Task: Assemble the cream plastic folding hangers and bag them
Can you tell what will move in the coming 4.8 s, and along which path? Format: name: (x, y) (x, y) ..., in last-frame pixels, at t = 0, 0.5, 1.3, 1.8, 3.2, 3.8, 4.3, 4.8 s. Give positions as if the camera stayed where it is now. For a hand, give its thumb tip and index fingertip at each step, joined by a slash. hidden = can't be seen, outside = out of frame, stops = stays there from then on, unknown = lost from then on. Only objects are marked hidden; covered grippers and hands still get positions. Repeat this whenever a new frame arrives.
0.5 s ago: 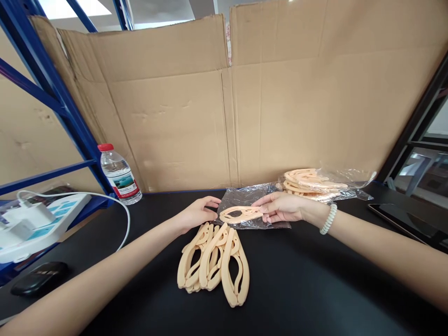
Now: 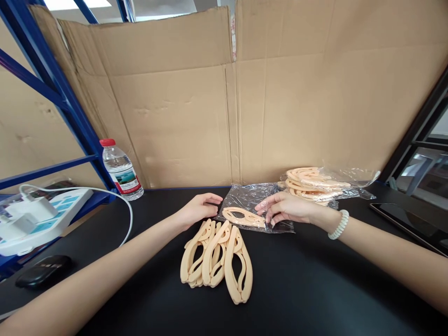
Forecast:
clear plastic bag: (253, 205) (251, 202) (250, 200) (253, 197) (310, 249) (308, 259) (312, 261) (313, 266)
cream folding hanger: (244, 217) (241, 217) (237, 215) (245, 213) (349, 273) (334, 274) (336, 276) (338, 282)
cream folding hanger: (216, 254) (216, 254) (216, 254) (216, 254) (221, 251) (246, 255) (253, 271) (241, 291)
left hand: (219, 213)/(224, 203) (216, 214)/(221, 205) (217, 201)/(223, 193) (239, 182)/(239, 179) (236, 264)/(238, 238) (243, 288)/(245, 248) (237, 285)/(244, 251) (220, 303)/(235, 287)
right hand: (263, 213)/(259, 211) (260, 228)/(253, 202) (255, 228)/(243, 228) (262, 188)/(264, 191) (319, 229)/(307, 222) (326, 258)/(319, 217) (316, 244)/(305, 222) (272, 295)/(260, 270)

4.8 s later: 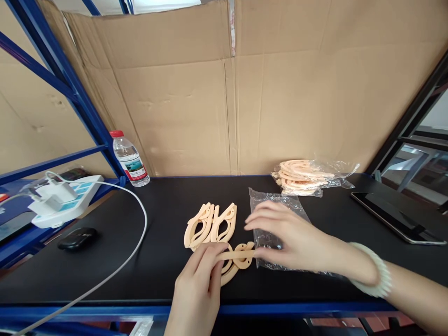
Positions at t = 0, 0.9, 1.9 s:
cream folding hanger: (233, 255) (224, 252) (222, 247)
left hand: (216, 260)/(228, 249) (206, 266)/(216, 261) (223, 260)/(219, 233)
right hand: (254, 253)/(247, 238) (236, 272)/(240, 259) (231, 239)/(227, 243)

